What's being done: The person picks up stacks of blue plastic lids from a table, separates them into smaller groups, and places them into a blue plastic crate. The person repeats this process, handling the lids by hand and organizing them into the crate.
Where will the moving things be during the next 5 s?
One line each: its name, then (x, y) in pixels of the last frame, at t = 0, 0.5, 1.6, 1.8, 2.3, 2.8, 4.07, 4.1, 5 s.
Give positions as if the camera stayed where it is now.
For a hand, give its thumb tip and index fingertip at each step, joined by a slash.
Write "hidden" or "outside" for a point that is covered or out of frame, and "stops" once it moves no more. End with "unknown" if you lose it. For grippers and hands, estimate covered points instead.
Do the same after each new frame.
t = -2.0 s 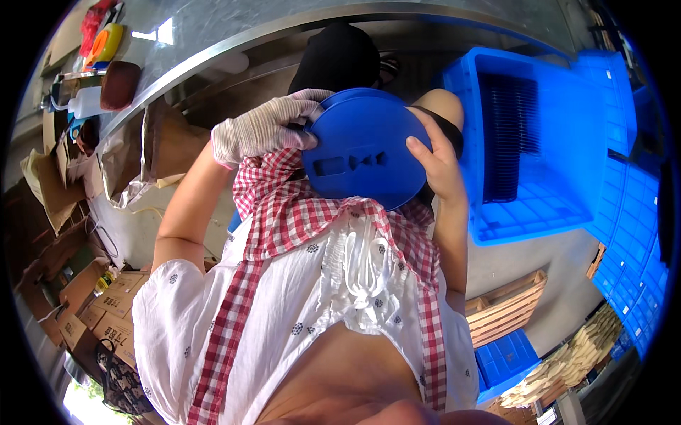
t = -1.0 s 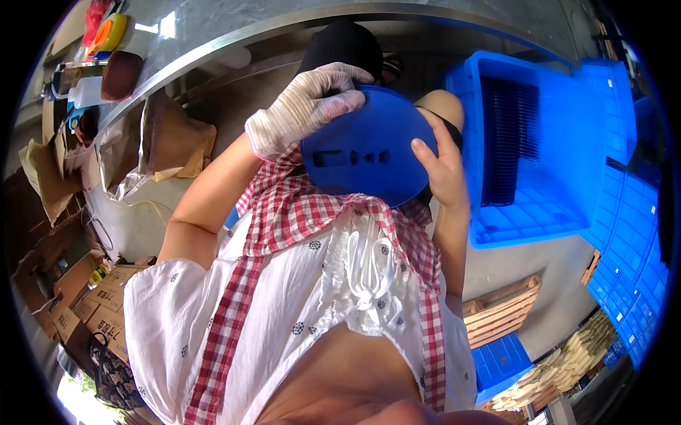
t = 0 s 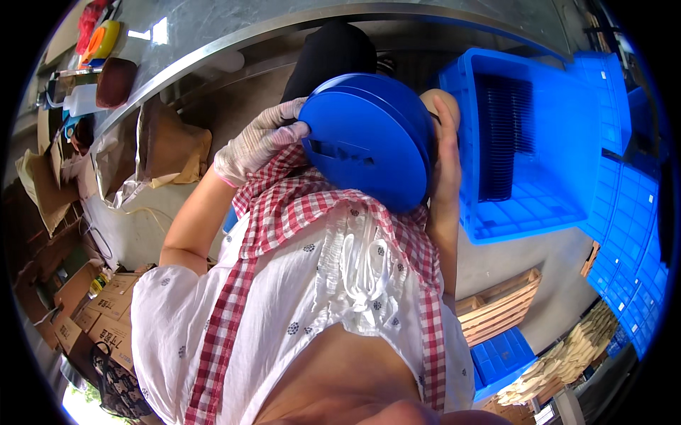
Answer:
bunch of round blue plastic lids: (366, 142) (389, 118) (405, 120) (403, 124) (431, 127) (454, 130) (511, 181) (515, 185) (531, 191)
left hand: (303, 129)/(321, 110) (301, 114)/(325, 101) (364, 103)/(367, 76) (367, 104)/(366, 70) (403, 100)/(401, 71) (417, 108)/(421, 76) (486, 153)/(488, 139) (488, 153)/(491, 142) (471, 178)/(480, 173)
right hand: (448, 132)/(426, 100) (438, 115)/(460, 88) (433, 141)/(471, 115) (427, 148)/(466, 120) (450, 159)/(488, 132) (479, 160)/(510, 142) (522, 199)/(535, 193) (525, 202)/(537, 197) (543, 191)/(549, 192)

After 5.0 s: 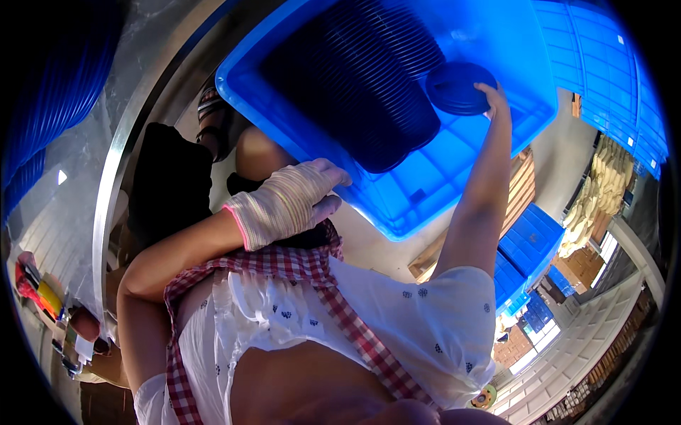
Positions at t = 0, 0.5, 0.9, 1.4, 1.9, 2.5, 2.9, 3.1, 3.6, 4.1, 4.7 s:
bunch of round blue plastic lids: (461, 88) (443, 78) (435, 77) (431, 73) (423, 73) (427, 74) hidden hidden hidden hidden hidden
left hand: (332, 201)/(343, 181) (330, 203)/(339, 183) (325, 206)/(335, 187) (324, 207)/(333, 188) (322, 203)/(332, 186) (325, 189)/(332, 178) (315, 166)/(325, 156) (293, 167)/(307, 164) (226, 178)/(236, 166) (126, 218)/(133, 199) unknown
right hand: (474, 82)/(485, 76) (457, 59)/(461, 63) (443, 71)/(446, 71) (445, 63)/(448, 63) (438, 61)/(444, 59) (435, 68)/(445, 63) (314, 243)/(267, 220) outside outside (259, 190)/(270, 154) (210, 166)/(207, 151)

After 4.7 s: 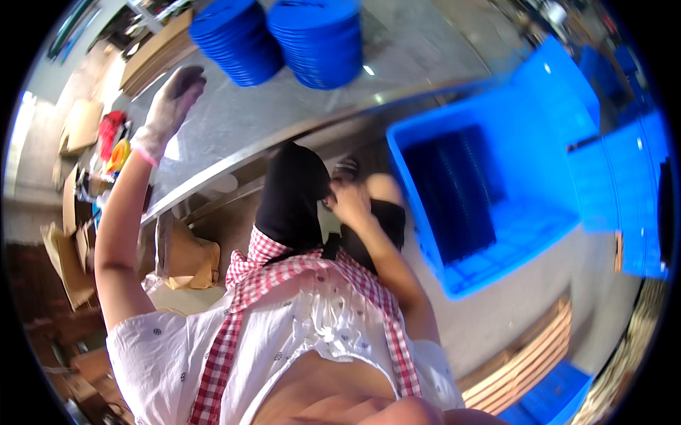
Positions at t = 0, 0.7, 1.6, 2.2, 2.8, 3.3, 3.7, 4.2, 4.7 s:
bunch of round blue plastic lids: (225, 22) (225, 22) (225, 23) (225, 18) (221, 32) (220, 36) (223, 42) (166, 58) (247, 149)
bunch of round blue plastic lids: (221, 16) (221, 16) (223, 17) (222, 13) (218, 27) (214, 34) (217, 40) (158, 61) (234, 157)
left hand: (199, 86)/(201, 72) (199, 29)/(198, 34) (201, 43)/(202, 47) (210, 35)/(205, 41) (200, 48)/(197, 54) (201, 41)/(201, 49) (190, 54)/(195, 52) (159, 55)/(165, 50) (227, 141)/(235, 117)
right hand: (329, 200)/(333, 190) (334, 227)/(329, 219) (323, 211)/(320, 205) (327, 218)/(325, 211) (322, 218)/(320, 211) (320, 216)/(316, 207) (322, 217)/(318, 207) (325, 211)/(324, 203) (359, 174)/(349, 144)

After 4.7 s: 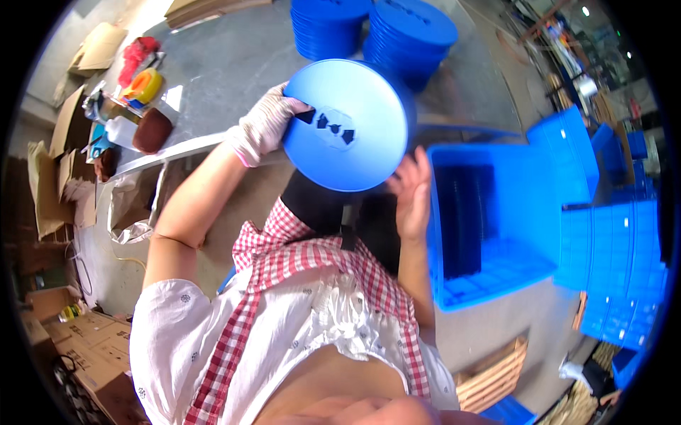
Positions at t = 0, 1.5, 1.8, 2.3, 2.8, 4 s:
bunch of round blue plastic lids: (355, 123) (396, 185) (419, 194) (449, 214) (463, 217) (495, 270)
bunch of round blue plastic lids: (345, 125) (370, 185) (401, 192) (406, 186) (433, 206) (433, 191)
left hand: (310, 104)/(319, 84) (373, 160)/(388, 168) (394, 171)/(403, 169) (444, 187)/(454, 183) (462, 186)/(467, 182) (474, 179)/(470, 190)
right hand: (424, 180)/(414, 150) (381, 235)/(435, 190) (422, 229)/(451, 203) (464, 231)/(495, 227) (469, 224)/(499, 223) (504, 264)/(519, 264)

